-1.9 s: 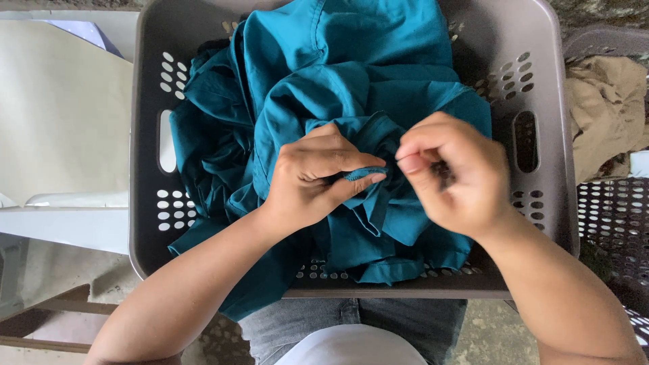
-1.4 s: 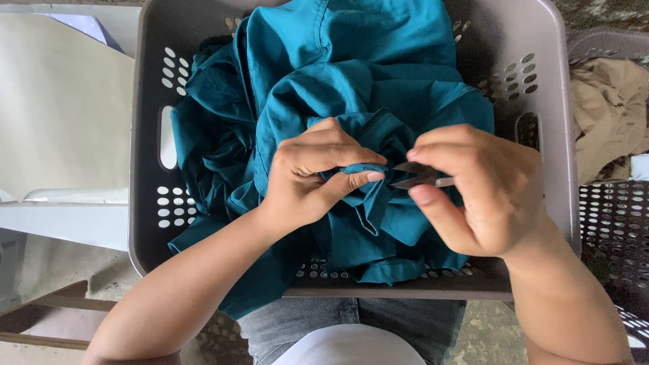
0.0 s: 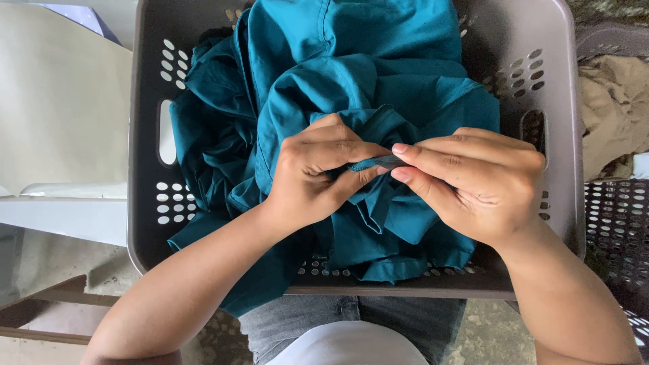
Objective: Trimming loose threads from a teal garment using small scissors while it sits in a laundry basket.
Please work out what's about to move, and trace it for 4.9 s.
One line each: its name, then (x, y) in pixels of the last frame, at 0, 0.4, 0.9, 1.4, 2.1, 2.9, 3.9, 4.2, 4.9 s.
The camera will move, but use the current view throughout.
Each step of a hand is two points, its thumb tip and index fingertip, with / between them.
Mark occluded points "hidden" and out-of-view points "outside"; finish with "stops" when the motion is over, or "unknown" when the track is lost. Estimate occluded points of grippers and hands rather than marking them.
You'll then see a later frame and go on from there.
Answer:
small black thread snips: (391, 162) (391, 162) (389, 162) (390, 160) (437, 165) (399, 164) (393, 167) (391, 168) (390, 170)
left hand: (386, 170)/(389, 158) (387, 168)/(390, 157) (382, 166)/(387, 153) (387, 167)/(388, 156) (393, 189)/(393, 149) (390, 179)/(390, 153) (384, 174)/(377, 158) (384, 176)/(379, 160) (388, 181)/(382, 164)
right hand: (393, 169)/(398, 149) (393, 166)/(397, 152) (390, 168)/(397, 148) (394, 165)/(399, 150) (406, 163)/(408, 153) (402, 167)/(404, 152) (394, 169)/(403, 155) (391, 169)/(399, 158) (393, 168)/(398, 162)

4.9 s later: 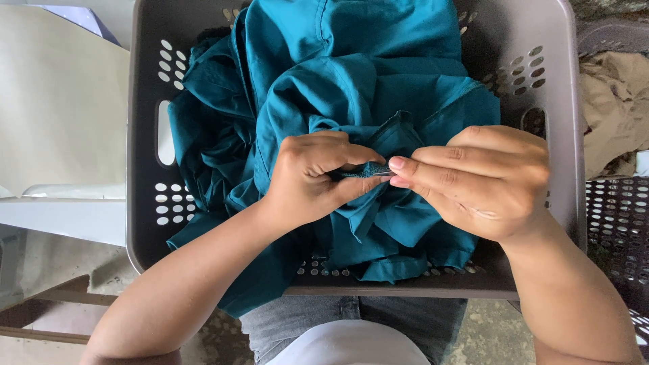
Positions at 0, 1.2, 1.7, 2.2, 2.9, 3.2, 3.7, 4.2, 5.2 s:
teal garment: (355, 109) (358, 111) (362, 116) (377, 117) (372, 119) (377, 121) (395, 122) (381, 127) (377, 123)
small black thread snips: (386, 171) (453, 160) (451, 160) (612, 104) (586, 88) (566, 98) (518, 130) (517, 147) (515, 149)
left hand: (385, 182)/(379, 165) (371, 164)/(384, 162) (327, 111)/(337, 109) (371, 129)/(348, 108) (309, 89)/(323, 93) (334, 122)/(343, 119) (453, 184)/(393, 63) (365, 154)/(387, 163) (368, 157)/(359, 145)
right hand: (390, 169)/(395, 163) (419, 157)/(409, 164) (396, 161)/(436, 168) (547, 76)/(571, 101) (538, 61)/(555, 86) (503, 76)/(547, 90) (464, 111)/(497, 132) (431, 156)/(490, 161) (451, 169)/(493, 162)

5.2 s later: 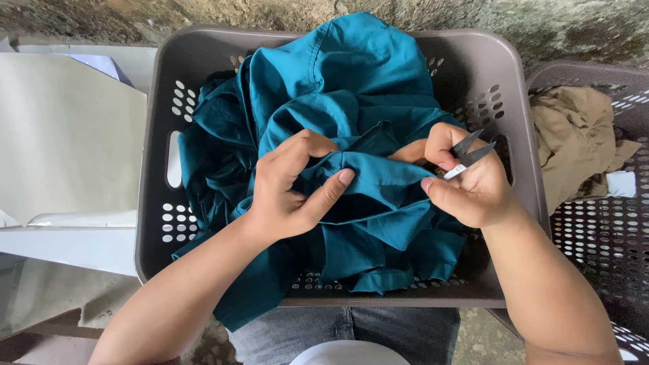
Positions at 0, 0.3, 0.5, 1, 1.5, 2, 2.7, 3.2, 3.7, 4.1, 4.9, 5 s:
teal garment: (355, 142) (355, 141) (357, 143) (351, 144) (352, 146) (351, 145) (355, 145) (355, 141) (375, 138) (346, 126) (352, 113) (349, 120)
small black thread snips: (465, 160) (445, 165) (440, 174) (452, 164) (460, 167) (465, 153) (470, 145) (450, 175) (556, 107) (392, 209) (636, 94) outside
left hand: (348, 168)/(340, 159) (325, 162)/(315, 158) (301, 137)/(290, 143) (311, 124)/(305, 117) (366, 191)/(367, 174) (229, 116)/(247, 118) (333, 157)/(340, 182) (349, 170)/(352, 158) (361, 192)/(356, 139) (317, 130)/(317, 137) (176, 68)/(199, 66) (174, 105)/(200, 97)
right hand: (418, 178)/(450, 172) (394, 194)/(431, 174) (391, 179)/(434, 173) (405, 187)/(441, 173) (404, 193)/(447, 178) (420, 165)/(453, 163) (435, 127)/(459, 148) (380, 190)/(441, 177) (510, 102)/(534, 116) (360, 237)/(398, 192) (641, 62)/outside (622, 63)/(637, 91)

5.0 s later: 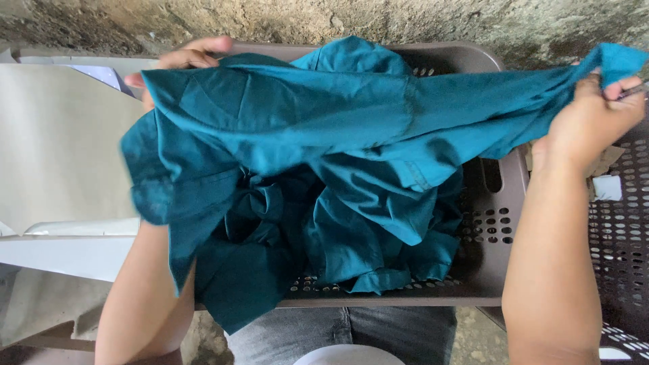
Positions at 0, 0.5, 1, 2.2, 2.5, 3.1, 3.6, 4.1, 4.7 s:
teal garment: (345, 127) (337, 136) (343, 135) (352, 150) (356, 148) (358, 144) (366, 149) (357, 151) (356, 147)
small black thread snips: (631, 93) (449, 148) (475, 137) (425, 206) (435, 196) (417, 215) (468, 175) (439, 188) (414, 218)
left hand: (183, 110)/(207, 103) (229, 64)/(267, 52) (215, 101)/(281, 80) (341, 183)/(329, 119) (350, 186)/(321, 96) (359, 208)/(343, 126) (372, 227)/(345, 126) (342, 175)/(352, 140) (343, 156)/(354, 154)
right hand: (596, 76)/(611, 101) (389, 162)/(448, 146) (441, 120)/(474, 147) (382, 163)/(408, 193) (381, 169)/(428, 192) (354, 195)/(413, 212) (410, 153)/(453, 187) (379, 180)/(429, 190) (354, 191)/(404, 213)

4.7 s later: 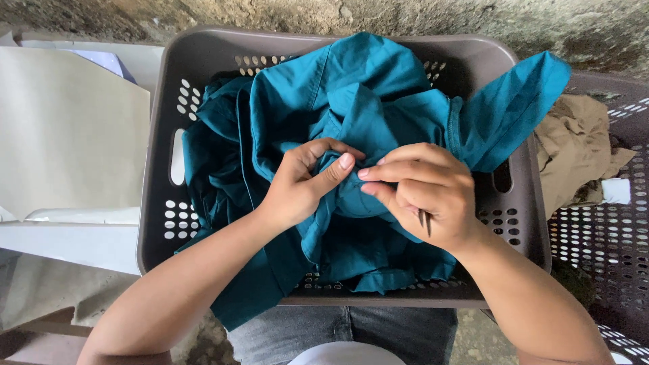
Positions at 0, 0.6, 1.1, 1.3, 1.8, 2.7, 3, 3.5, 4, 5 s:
teal garment: (365, 142) (361, 142) (365, 144) (367, 146) (366, 146) (369, 144) (366, 144) (353, 138) (346, 140) (345, 139)
small black thread snips: (424, 218) (434, 202) (426, 203) (439, 176) (400, 178) (429, 89) (410, 107) (412, 171) (401, 168) (406, 168)
left hand: (351, 151)/(362, 148) (335, 144)/(355, 150) (343, 147)/(359, 152) (335, 139)/(355, 143) (330, 133)/(348, 130) (342, 135)/(360, 112) (349, 146)/(339, 120) (343, 165)/(324, 120) stops
right hand: (361, 188)/(412, 212) (366, 191)/(424, 198) (395, 155)/(408, 179) (401, 153)/(434, 175) (389, 148)/(404, 176) (429, 51)/(415, 88) (401, 111)/(398, 96) (402, 172)/(404, 152) (395, 167)/(399, 151) (395, 171)/(400, 148)

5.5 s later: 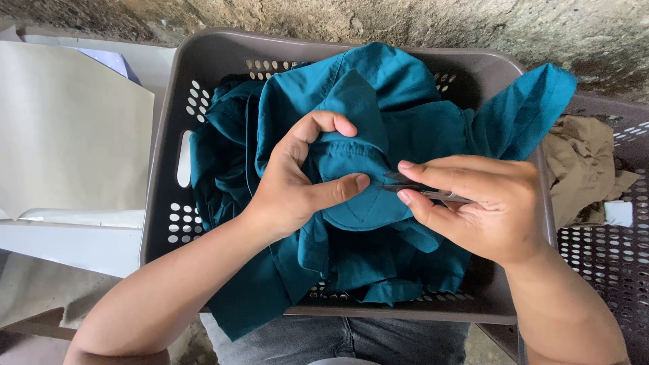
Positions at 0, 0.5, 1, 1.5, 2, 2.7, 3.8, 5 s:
small black thread snips: (418, 188) (425, 184) (420, 176) (404, 178) (402, 174) (404, 175) (407, 173) (484, 170)
left hand: (364, 180)/(352, 135) (364, 178)/(352, 135) (362, 175)/(350, 134) (356, 172)/(324, 118) (361, 177)/(333, 126) (363, 178)/(339, 128) (363, 181)/(340, 131) (352, 163)/(325, 117)
right hand: (403, 191)/(408, 167) (409, 188)/(417, 169) (409, 181)/(417, 159) (397, 188)/(402, 184) (394, 184)/(402, 180) (397, 181)/(404, 176) (389, 177)/(409, 167) (454, 163)/(455, 151)

